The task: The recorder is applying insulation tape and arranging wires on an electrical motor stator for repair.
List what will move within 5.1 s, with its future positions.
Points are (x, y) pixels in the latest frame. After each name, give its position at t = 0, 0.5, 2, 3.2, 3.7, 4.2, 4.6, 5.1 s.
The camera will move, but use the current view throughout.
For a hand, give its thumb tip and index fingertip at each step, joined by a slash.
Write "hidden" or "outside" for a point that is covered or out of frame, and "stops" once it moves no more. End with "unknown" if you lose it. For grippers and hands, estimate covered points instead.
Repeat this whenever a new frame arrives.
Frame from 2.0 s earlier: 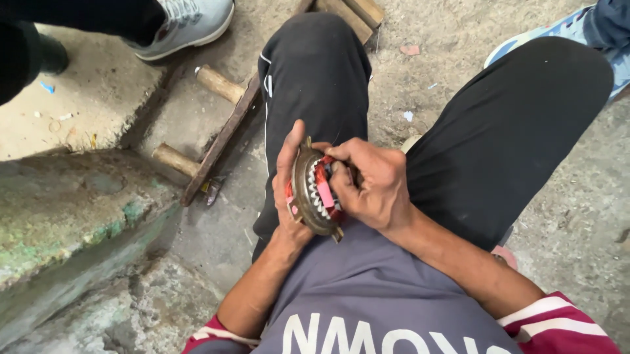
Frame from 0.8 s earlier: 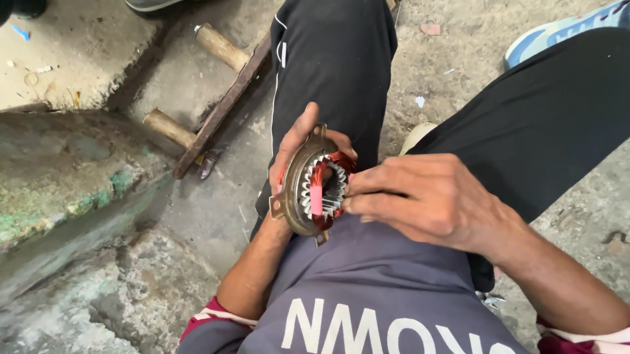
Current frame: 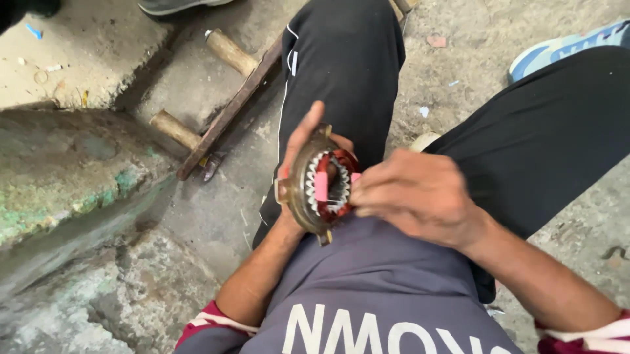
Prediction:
motor stator with copper windings: (321, 185) (333, 206) (332, 182) (390, 226) (420, 244) (539, 137) (535, 85) (529, 60)
left hand: (302, 161)/(307, 107) (334, 166)/(340, 136) (302, 162)/(313, 105) (386, 220)/(387, 122) (355, 186)/(397, 175) (253, 209)/(250, 203) (270, 259)/(270, 255) (258, 235)/(259, 235)
right hand: (363, 212)/(359, 195) (359, 235)/(359, 217) (430, 139)/(414, 85) (373, 253)/(396, 230) (555, 264)/(454, 201) outside/(582, 23) (579, 146)/outside (485, 117)/outside

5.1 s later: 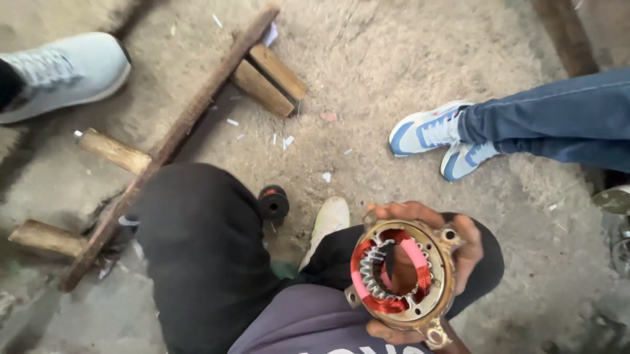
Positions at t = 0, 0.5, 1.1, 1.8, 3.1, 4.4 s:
motor stator with copper windings: (402, 272) outside outside outside outside outside
left hand: (177, 322)/(179, 320) outside outside outside/(244, 331) outside/(251, 322) outside/(272, 318)
right hand: (371, 326)/(465, 218) outside outside outside/(285, 323) (299, 347)/(292, 313) outside/(302, 353)

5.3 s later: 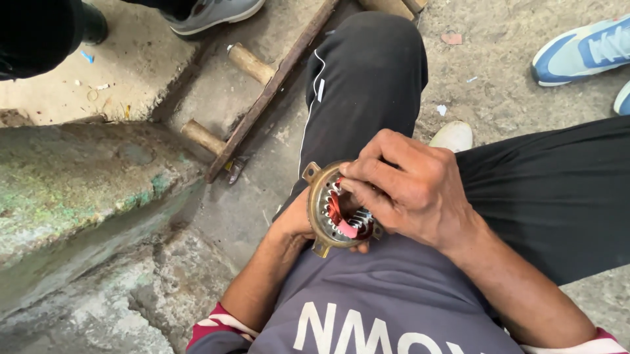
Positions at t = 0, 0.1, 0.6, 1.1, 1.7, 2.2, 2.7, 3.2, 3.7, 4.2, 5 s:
motor stator with copper windings: (342, 205) (342, 203) (338, 205) (346, 208) (346, 191) (356, 188) (371, 139) (355, 132) stops
left hand: (359, 225)/(369, 190) (359, 222)/(369, 189) (357, 201)/(369, 196) (354, 197)/(375, 147) (329, 175)/(332, 124) (308, 159)/(343, 120) (346, 167)/(303, 133) (319, 180)/(280, 107) (347, 103)/(332, 64) (271, 75)/(263, 59) (434, 228)/(451, 203)
right hand: (351, 182)/(352, 169) (349, 182)/(352, 171) (356, 177)/(355, 167) (351, 282)/(380, 174) (371, 251)/(416, 140) (412, 182)/(391, 170) (414, 104)/(412, 87) (409, 101)/(409, 75) (407, 100)/(401, 74) (431, 158)/(429, 145) (510, 196)/(515, 180)

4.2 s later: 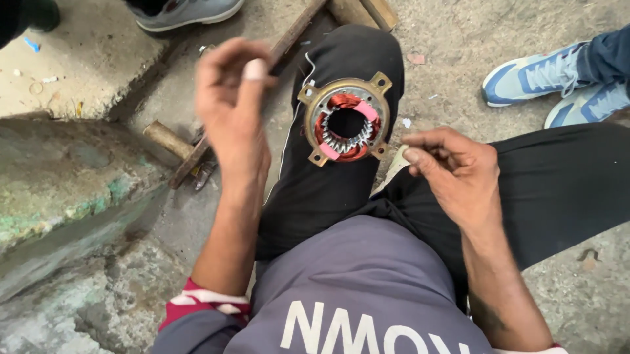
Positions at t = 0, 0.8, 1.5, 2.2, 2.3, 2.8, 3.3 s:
left hand: (268, 66)/(261, 51) (417, 213)/(432, 190) (332, 115)/(325, 91) (326, 109)/(324, 91) (321, 112)/(319, 92) (336, 109)/(329, 92) (331, 106)/(326, 96)
right hand: (410, 153)/(408, 141) (478, 185)/(481, 172) (346, 109)/(347, 93) (340, 96)/(349, 82) (341, 115)/(360, 86) (361, 121)/(375, 115) (363, 115)/(378, 118)

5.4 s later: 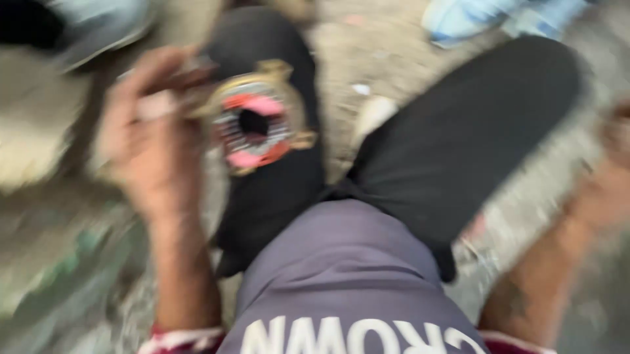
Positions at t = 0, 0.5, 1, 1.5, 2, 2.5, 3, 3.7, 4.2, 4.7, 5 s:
roll of pink tape: hidden (478, 220) (535, 207) (439, 197) (378, 203) (373, 204) (369, 197) (369, 204) (383, 206) (390, 204) (377, 199)
right hand: (600, 135)/(607, 126) (479, 228)/(494, 227) (500, 224)/(521, 217) (412, 242)/(436, 215) (406, 217)/(413, 213) (402, 214)/(415, 212) (402, 218)/(413, 203) (385, 219)/(402, 202) (428, 183)/(444, 179) (413, 217)/(437, 216) (511, 249)/(508, 219)

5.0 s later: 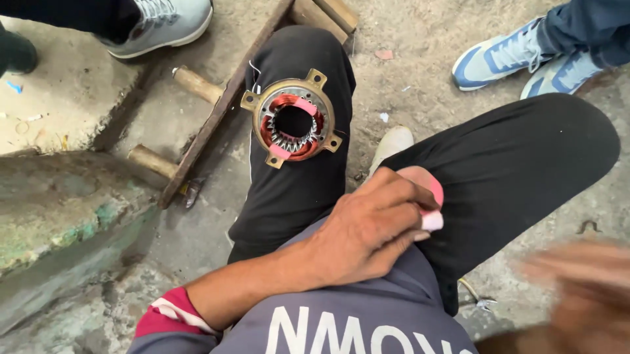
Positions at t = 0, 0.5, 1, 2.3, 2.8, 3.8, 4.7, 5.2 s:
roll of pink tape: (419, 189) (443, 222) (412, 237) (398, 254) (404, 268) (485, 298) (473, 250) hidden
large metal scissors: hidden hidden hidden (533, 267) (513, 260) hidden hidden hidden
short strip of pink tape: hidden hidden hidden hidden (432, 232) (515, 271) (468, 221) (405, 237)
left hand: (424, 236)/(423, 221) (431, 203)/(430, 206) (410, 203)/(410, 199) (405, 215)/(402, 213) (425, 237)/(417, 228) (490, 267)/(504, 261) (461, 225)/(461, 228) (398, 239)/(379, 206)
right hand: (540, 256)/(540, 228) (460, 253)/(471, 247) (452, 255)/(462, 259) (536, 300)/(577, 267) (541, 299)/(552, 242) (492, 264)/(503, 272) (496, 246)/(517, 219) (453, 237)/(462, 202)

